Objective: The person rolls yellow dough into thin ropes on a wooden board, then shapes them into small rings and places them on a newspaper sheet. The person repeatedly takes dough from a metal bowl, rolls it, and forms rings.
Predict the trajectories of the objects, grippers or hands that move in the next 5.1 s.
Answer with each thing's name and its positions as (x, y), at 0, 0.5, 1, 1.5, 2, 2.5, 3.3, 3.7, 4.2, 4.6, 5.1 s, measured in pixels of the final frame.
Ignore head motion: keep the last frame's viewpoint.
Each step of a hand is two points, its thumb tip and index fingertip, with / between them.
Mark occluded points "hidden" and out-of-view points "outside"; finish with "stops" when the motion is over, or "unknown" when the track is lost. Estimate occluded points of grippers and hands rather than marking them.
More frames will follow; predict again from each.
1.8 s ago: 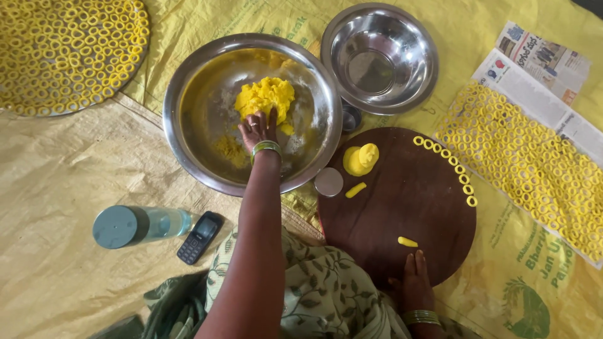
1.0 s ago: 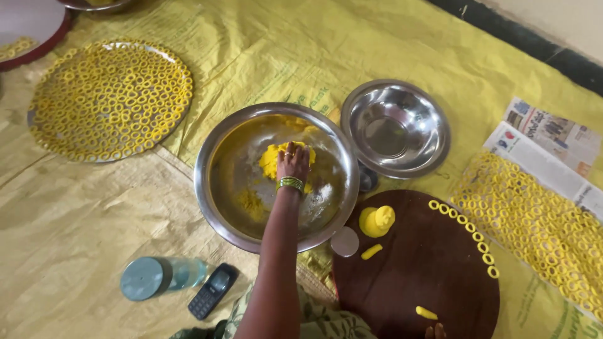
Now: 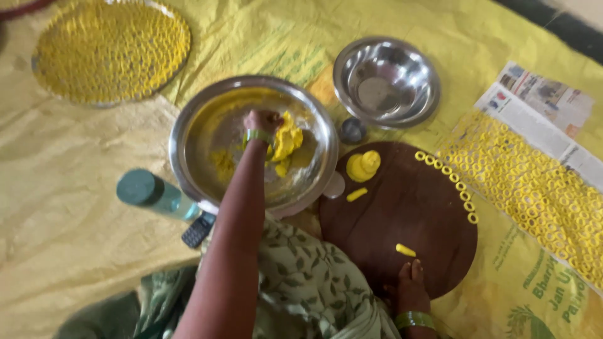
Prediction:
large steel basin: (253, 147) (253, 134) stops
large lump of yellow dough: (285, 138) (279, 136) (278, 131) stops
left hand: (283, 120)/(278, 115) (269, 111)/(276, 109) (268, 113)/(268, 109) (269, 151)/(259, 110) (259, 125)/(259, 119) (253, 109)/(252, 102) (254, 112)/(250, 109) (260, 138)/(255, 116) (247, 112)/(240, 108) (247, 110)/(246, 103) (249, 112)/(252, 101)
right hand: (387, 287)/(410, 263) (384, 278)/(407, 254) (382, 275)/(407, 252) (386, 280)/(409, 253) (390, 283)/(412, 256) (388, 279)/(410, 255) (386, 274)/(409, 250) stops

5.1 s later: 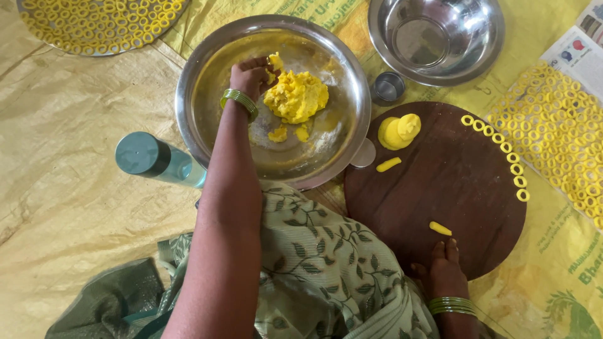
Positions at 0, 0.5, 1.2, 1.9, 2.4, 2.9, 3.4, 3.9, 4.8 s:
left hand: (266, 74)/(269, 59) (267, 61)/(263, 58) (255, 61)/(257, 63) unknown
right hand: (414, 266)/(442, 241) (415, 266)/(444, 241) (416, 265)/(446, 240) (401, 276)/(429, 255) (405, 284)/(437, 260) (424, 284)/(447, 266) (446, 274)/(453, 267) (429, 253)/(459, 241) (423, 198)/(464, 180)

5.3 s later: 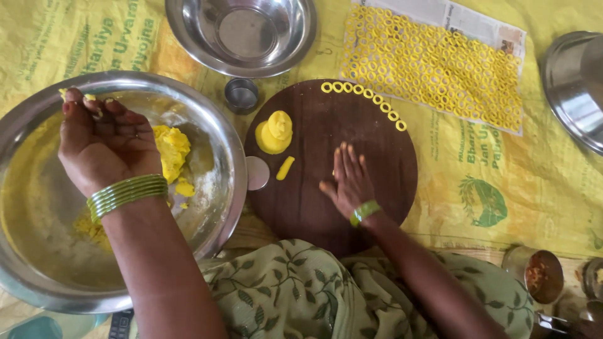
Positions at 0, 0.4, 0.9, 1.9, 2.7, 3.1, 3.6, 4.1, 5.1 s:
yellow dough rope: hidden hidden (353, 196) (350, 214) (335, 193) (345, 182) (357, 168) (336, 179) (329, 183)
left hand: (62, 99)/(76, 94) (55, 118)/(60, 106) (96, 130)/(99, 129) (101, 162)/(113, 149) (123, 156)/(114, 136) (115, 149)/(117, 127) (101, 142)/(115, 127) (95, 150)/(111, 135) (105, 157)/(119, 135)
right hand: (320, 183)/(340, 149) (325, 145)/(351, 113) (325, 235)/(346, 200) (402, 192)/(427, 170) (330, 176)/(357, 148) (326, 201)/(348, 169) (363, 117)/(393, 89) (331, 169)/(352, 136) (333, 182)/(353, 151)

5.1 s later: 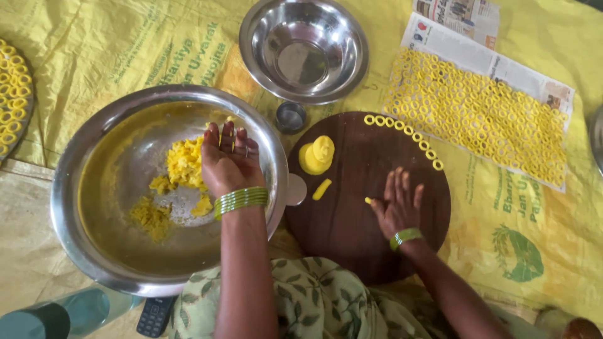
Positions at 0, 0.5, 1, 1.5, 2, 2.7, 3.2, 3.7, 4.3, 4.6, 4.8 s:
yellow dough rope: (369, 201) (374, 221) (373, 194) (380, 190) (377, 221) (379, 212) (372, 212) (374, 220) (374, 206) (370, 212) (380, 190)
left hand: (205, 141)/(216, 126) (203, 145)/(215, 133) (205, 143)/(215, 132) (204, 140)/(214, 129) (207, 147)/(216, 133) (208, 160)/(213, 152) (209, 161)/(212, 155) (209, 164)/(217, 158) (204, 158)/(214, 149) (145, 166)/(157, 148) (86, 183)/(98, 165)
right hand: (374, 200)/(395, 173) (415, 196)/(432, 175) (379, 179)/(400, 160) (385, 174)/(409, 152) (414, 208)/(435, 188) (379, 241)/(399, 209) (374, 242)/(391, 208) (381, 248)/(396, 215) (378, 238)/(392, 206) (375, 254)/(386, 217) (382, 224)/(397, 192)

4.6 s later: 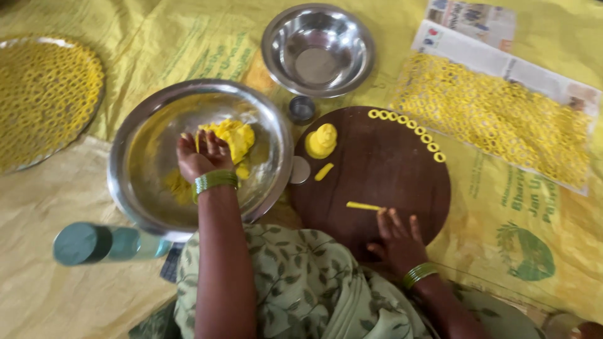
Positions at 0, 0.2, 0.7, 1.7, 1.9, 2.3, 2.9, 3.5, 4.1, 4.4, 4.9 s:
yellow dough rope: (370, 207) (382, 189) (375, 191) (373, 200) (377, 195) (373, 193) (360, 196) (374, 190) (380, 189) (374, 191) (391, 202)
left hand: (180, 144)/(190, 133) (140, 152)/(149, 141) (149, 153)/(159, 145) (211, 139)/(224, 130) (212, 139)/(224, 131) (219, 136)/(230, 129) (137, 155)/(142, 151) (171, 142)/(179, 136) (218, 134)/(227, 128) stops
right hand: (371, 245)/(383, 211) (380, 218)/(397, 190) (373, 223)/(390, 194) (380, 227)/(399, 202) (396, 216)/(419, 198) (368, 221)/(386, 192) (356, 222)/(372, 193) (369, 204)/(389, 182) (388, 203)/(393, 197) (386, 203)/(388, 201) (411, 208)/(413, 202)

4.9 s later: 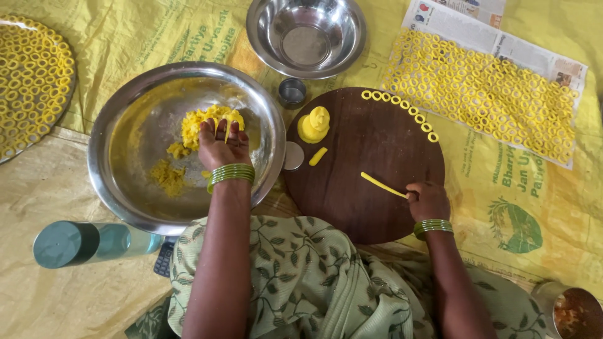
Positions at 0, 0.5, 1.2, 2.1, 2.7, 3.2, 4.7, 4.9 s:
yellow dough rope: (386, 187) (379, 206) (365, 190) (374, 207) (373, 205) (370, 205) (370, 178) (394, 212)
right hand: (408, 193)/(409, 187) (354, 232)/(375, 203) (352, 220)/(373, 191) (354, 229)/(357, 199) (343, 228)/(356, 195) (350, 226)/(352, 197) (359, 189)/(374, 160) (340, 213)/(350, 179)

